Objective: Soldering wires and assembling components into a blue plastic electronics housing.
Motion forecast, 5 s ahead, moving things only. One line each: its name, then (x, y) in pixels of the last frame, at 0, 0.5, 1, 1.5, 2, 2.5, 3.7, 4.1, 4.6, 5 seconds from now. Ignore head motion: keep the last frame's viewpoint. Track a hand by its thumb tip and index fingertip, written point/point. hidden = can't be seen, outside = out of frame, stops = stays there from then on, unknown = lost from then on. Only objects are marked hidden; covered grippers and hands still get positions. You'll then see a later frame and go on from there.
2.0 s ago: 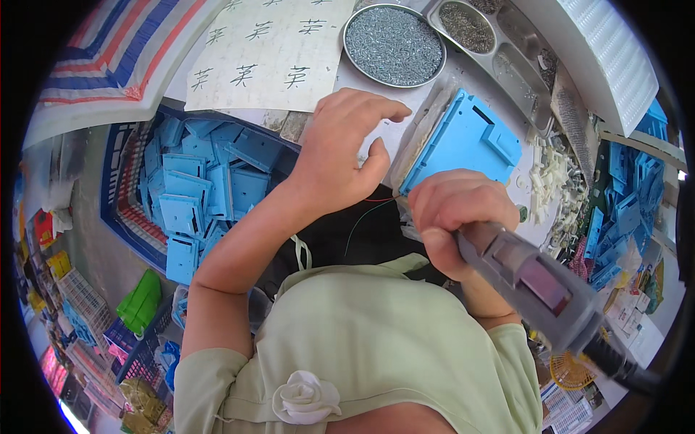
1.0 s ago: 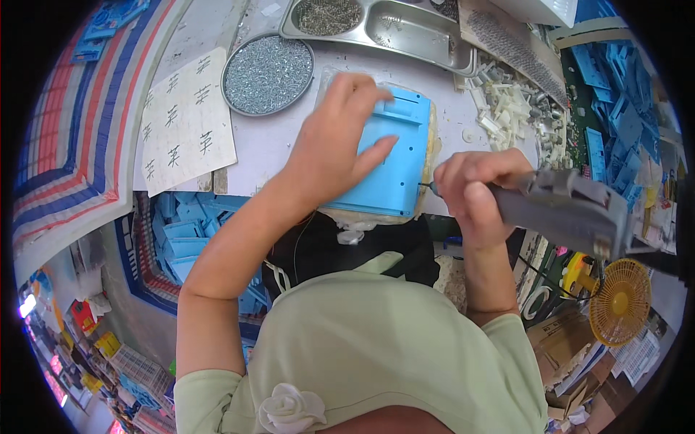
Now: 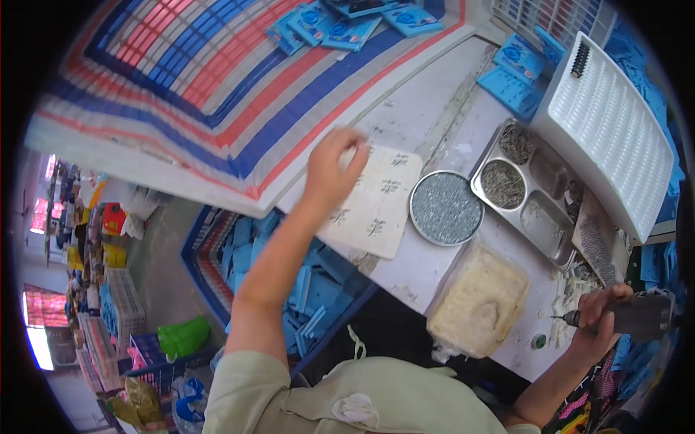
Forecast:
gray electric screwdriver: (630, 317) (627, 346) (638, 194) (638, 194) (638, 194) (638, 194) (638, 194) (638, 194) hidden hidden
open blue housing with circuit board and wires: (413, 20) (409, 18) (502, 143) (496, 306) (483, 303) (489, 299) stops
left hand: (362, 149)/(357, 137) (400, 22)/(397, 24) (473, 200)/(474, 181) (435, 356)/(453, 348) (434, 339)/(444, 333) (447, 367)/(465, 361) (430, 334)/(437, 329) (430, 338)/(436, 333) (430, 332)/(437, 327) (430, 332)/(440, 327)
right hand: (609, 316)/(616, 287) (613, 329)/(621, 312) (536, 281)/(564, 234) (516, 306)/(510, 309) (504, 313)/(511, 322) (464, 394)/(464, 382) (626, 204)/(626, 197) (574, 73)/(576, 68) (639, 135)/(637, 128) (494, 331)/(495, 326)

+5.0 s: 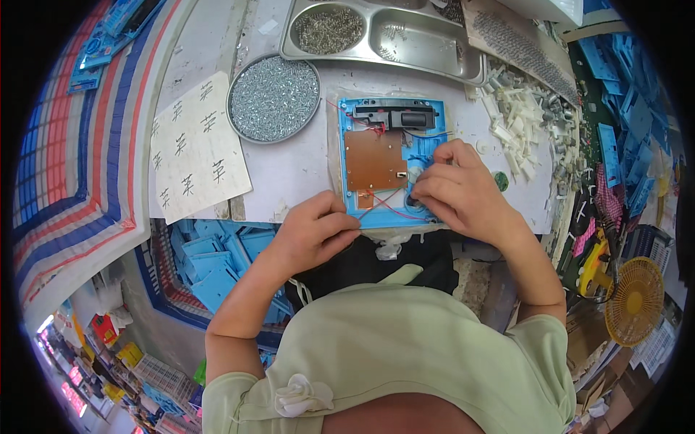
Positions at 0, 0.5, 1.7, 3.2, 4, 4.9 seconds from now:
white plastic insert: hidden hidden (527, 161) (461, 184) (417, 175) hidden
left hand: (353, 236)/(356, 225) (352, 236)/(355, 224) (447, 41)/(450, 31) (403, 173)/(402, 165) (390, 165)/(388, 163) (491, 171)/(492, 147)
right hand: (426, 198)/(421, 192) (423, 212)/(420, 197) (520, 172)/(529, 151) (474, 197)/(478, 180) (430, 190)/(429, 171) (525, 179)/(531, 150)

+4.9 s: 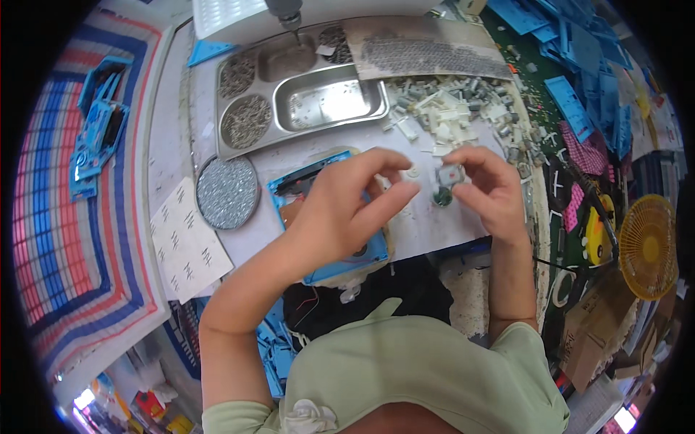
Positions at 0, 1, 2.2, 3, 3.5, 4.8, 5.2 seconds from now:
small silver motor: (450, 175) (476, 170) (447, 192) (384, 233) (379, 247) (407, 195) (360, 195)
left hand: (403, 199)/(401, 174) (381, 74)/(371, 68) (355, 253)/(357, 244) (368, 258)/(358, 238) (357, 258)/(353, 251) (343, 206)/(347, 196) (313, 242)/(312, 230)
right hand: (452, 188)/(450, 156) (468, 181)/(470, 150) (457, 205)/(446, 178) (381, 253)/(371, 213) (373, 258)/(365, 226) (412, 208)/(405, 186) (373, 202)/(364, 185)

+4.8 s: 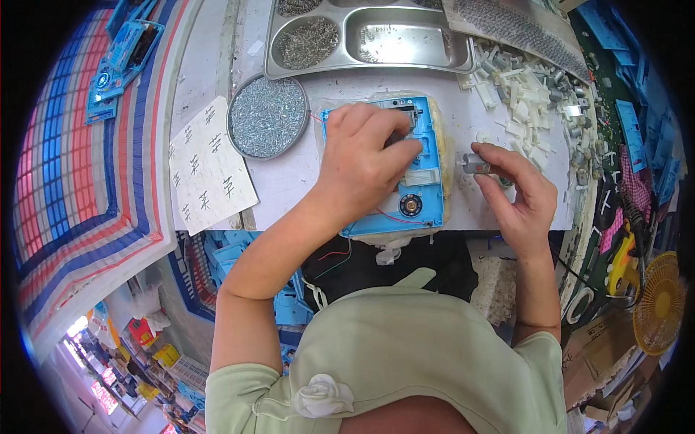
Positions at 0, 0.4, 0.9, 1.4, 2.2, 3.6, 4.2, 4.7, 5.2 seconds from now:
small silver motor: (476, 164) (423, 150) (420, 145) hidden hidden (423, 147) stops
black-handled soldering iron: hidden hidden hidden hidden hidden (604, 275) (493, 217) (481, 214) (487, 220)
left hand: (404, 157)/(414, 146) (358, 189)/(364, 176) (371, 193)/(381, 177) (361, 194)/(367, 183) (398, 147)/(405, 131) (409, 156)/(411, 149) stops
right hand: (478, 180)/(481, 154) (437, 161)/(434, 140) (437, 153)/(428, 133) (400, 148)/(391, 139) (421, 147)/(427, 134) (607, 281)/(612, 271) (478, 214)/(491, 200) (469, 217)/(477, 206) (477, 222)/(482, 214)

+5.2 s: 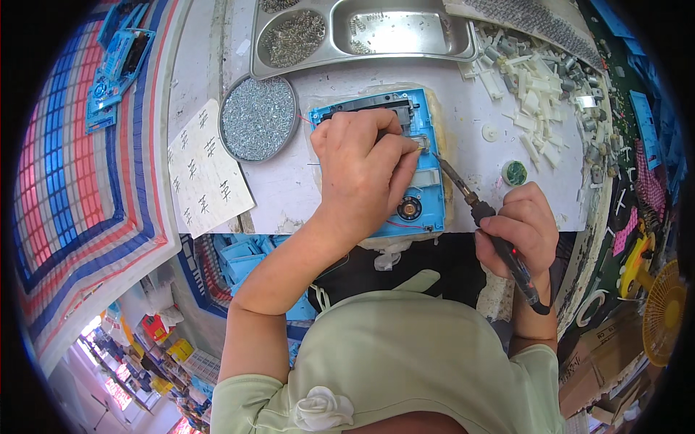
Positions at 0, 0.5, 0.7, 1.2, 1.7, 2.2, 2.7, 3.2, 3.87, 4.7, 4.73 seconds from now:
black-handled soldering iron: (492, 225) (499, 220) (502, 219) (504, 212) (491, 206) (487, 203) (496, 203) (485, 202) (497, 203) (500, 195) (499, 194)
left hand: (406, 156)/(408, 145) (405, 158)/(410, 147) (405, 159)/(412, 145) (400, 154)/(409, 140) (406, 151)/(414, 141) (404, 150)/(413, 141) (405, 150)/(412, 142) (405, 149)/(413, 142) (404, 149)/(412, 141) (330, 159)/(323, 146) (329, 154)/(321, 142)
right hand: (481, 226)/(485, 219) (486, 224)/(497, 214) (489, 223)/(501, 213) (492, 213)/(505, 204) (483, 206)/(492, 197) (478, 204)/(487, 193) (486, 205)/(496, 196) (476, 203)/(485, 193) (487, 204)/(497, 195) (492, 198)/(504, 182) (490, 198)/(503, 182)

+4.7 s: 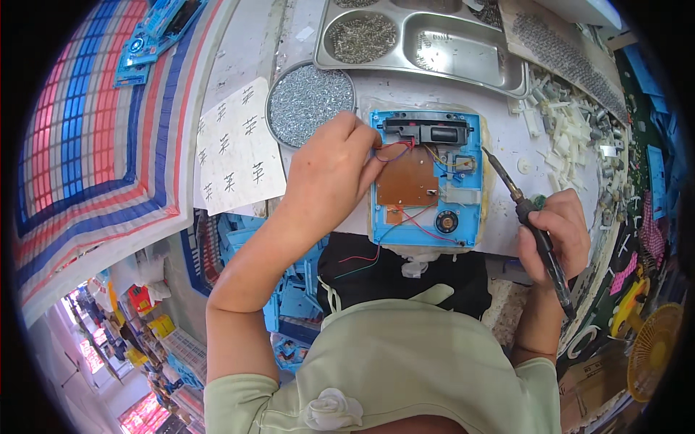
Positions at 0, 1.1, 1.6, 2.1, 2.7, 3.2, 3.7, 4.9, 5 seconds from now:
black-handled soldering iron: (530, 221) (469, 124) (479, 133) (520, 211) (493, 210) (497, 214) (497, 211) (498, 201) (499, 201)
left hand: (378, 156)/(375, 143) (428, 163)/(428, 153) (428, 163)/(425, 155) (423, 160)/(420, 153) stops
right hand: (521, 224)/(536, 211) (438, 155)/(458, 98) (448, 163)/(464, 117) (507, 221)/(524, 197) (479, 215)/(488, 197) (485, 219)/(490, 205) (489, 215)/(493, 198) (486, 207)/(494, 184) (486, 208)/(494, 185)

